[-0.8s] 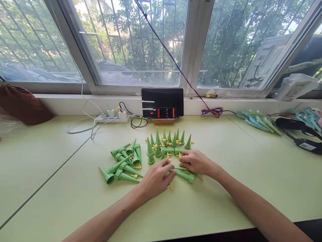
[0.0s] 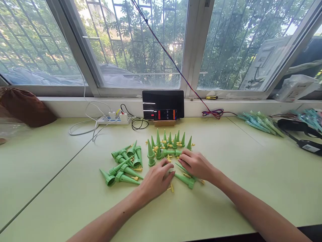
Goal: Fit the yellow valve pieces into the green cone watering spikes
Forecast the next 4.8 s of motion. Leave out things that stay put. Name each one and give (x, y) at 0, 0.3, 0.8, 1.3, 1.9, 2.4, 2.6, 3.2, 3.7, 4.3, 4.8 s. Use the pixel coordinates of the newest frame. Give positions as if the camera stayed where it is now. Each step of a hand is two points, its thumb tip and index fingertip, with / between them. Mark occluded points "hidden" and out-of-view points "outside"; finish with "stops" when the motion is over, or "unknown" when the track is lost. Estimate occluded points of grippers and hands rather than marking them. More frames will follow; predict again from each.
green cone watering spike: (186, 169) (184, 168) (175, 170) (170, 169) (171, 169) (171, 170) (171, 170) stops
left hand: (172, 171)/(174, 171) (174, 171)/(175, 166) (174, 172)/(176, 170) (171, 170)/(170, 173) (172, 172)/(172, 173) (172, 171)/(171, 174) (173, 172)/(172, 173) (173, 173)/(172, 175) (173, 173)/(172, 177) stops
right hand: (180, 159)/(182, 164) (181, 162)/(179, 164) (183, 172)/(177, 171) (181, 157)/(179, 159) (182, 160)/(179, 154) (183, 160)/(179, 154) (182, 160)/(178, 154) (183, 158)/(180, 163) (182, 158)/(181, 164) (185, 157)/(185, 160) (185, 156)/(184, 159)

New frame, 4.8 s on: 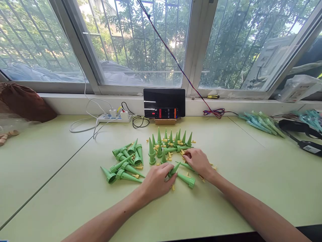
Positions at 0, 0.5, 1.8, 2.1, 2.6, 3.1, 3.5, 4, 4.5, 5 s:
green cone watering spike: (174, 170) (174, 170) (166, 161) (166, 162) (166, 163) (167, 164) stops
yellow valve piece: (183, 154) (184, 154) (175, 162) stops
left hand: (174, 173)/(172, 177) (174, 173)/(173, 176) (169, 162)/(172, 160) (169, 162)/(172, 160) (169, 163)/(172, 162) (171, 164)/(172, 164) (171, 166)/(173, 166) (172, 166)/(173, 166) (171, 163)/(173, 163) (170, 164)/(173, 163)
right hand: (185, 155)/(185, 158) (187, 156)/(187, 160) (179, 165)/(177, 167) (179, 164)/(177, 168) (179, 164)/(178, 168) (179, 163)/(177, 166) (178, 163)/(179, 167) stops

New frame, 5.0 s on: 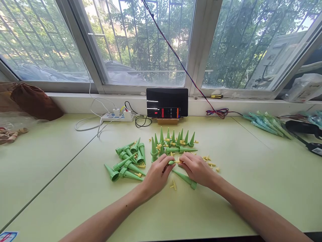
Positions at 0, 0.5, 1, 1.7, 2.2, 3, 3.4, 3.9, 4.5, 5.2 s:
green cone watering spike: (171, 163) (172, 165) (171, 164) (170, 163) (172, 167) (172, 165) (172, 165) (172, 163) (172, 168) (173, 170)
yellow valve piece: (178, 162) (177, 164) (177, 164) (177, 164) (177, 166) (178, 165) (178, 165) (178, 164) (178, 166) (178, 168)
left hand: (172, 163)/(175, 162) (173, 165)/(176, 164) (174, 165)/(176, 165) (174, 165)/(175, 165) (175, 169)/(178, 167) (174, 167)/(176, 166) (174, 167)/(177, 166) (176, 166)/(175, 166) (176, 170)/(175, 173) (175, 172)/(172, 178)
right hand: (181, 162)/(182, 167) (180, 163)/(182, 168) (180, 163)/(181, 168) (179, 165)/(177, 166) (179, 165)/(183, 172) (180, 164)/(180, 168) (180, 164)/(182, 170) (180, 164)/(182, 168) (180, 166)/(183, 171) (180, 170)/(180, 172)

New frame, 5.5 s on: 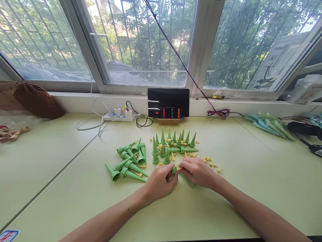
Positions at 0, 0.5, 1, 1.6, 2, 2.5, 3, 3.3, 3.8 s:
green cone watering spike: (174, 170) (173, 168) (173, 168) (173, 165) stops
left hand: (176, 173)/(173, 178) (176, 172)/(175, 176) (176, 170)/(175, 175) (175, 169)/(178, 167) (175, 169)/(178, 169) (175, 168)/(178, 167) (174, 165)/(176, 166) (174, 167)/(175, 169) (174, 168)/(177, 169)
right hand: (181, 168)/(183, 173) (180, 169)/(185, 174) (180, 169)/(186, 175) (181, 165)/(186, 171) (181, 165)/(186, 172) (181, 165)/(185, 171) (182, 164)/(180, 167) (182, 164)/(183, 170) (181, 166)/(185, 172)

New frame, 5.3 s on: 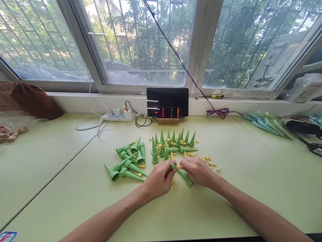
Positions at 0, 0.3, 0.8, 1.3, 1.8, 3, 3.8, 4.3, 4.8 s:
right hand: (181, 165)/(187, 173) (181, 164)/(182, 169) (182, 164)/(181, 169) (181, 166)/(184, 171) (181, 164)/(182, 168) (181, 164)/(181, 167) (181, 164)/(181, 168) (181, 164)/(185, 172) (181, 163)/(180, 167)

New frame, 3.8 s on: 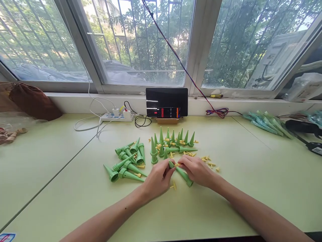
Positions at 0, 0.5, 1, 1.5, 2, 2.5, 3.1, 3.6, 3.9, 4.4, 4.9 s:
yellow valve piece: (177, 165) (177, 167) (177, 164) (177, 167) (176, 165) (176, 165) (176, 166) (173, 165) (172, 167) (173, 170) (172, 170)
left hand: (173, 168)/(175, 169) (174, 169)/(177, 168) (174, 167)/(176, 165) (174, 169)/(177, 168) (173, 167)/(177, 165) (173, 168)/(176, 167) (173, 168)/(177, 167) (173, 162)/(164, 172) stops
right hand: (181, 164)/(181, 168) (181, 164)/(185, 172) (181, 163)/(180, 167) (181, 164)/(186, 173) (180, 164)/(179, 167) (181, 164)/(179, 168) (181, 165)/(180, 169) (180, 171)/(180, 176) (172, 184)/(177, 190) (175, 170)/(180, 177) (178, 167)/(183, 177)

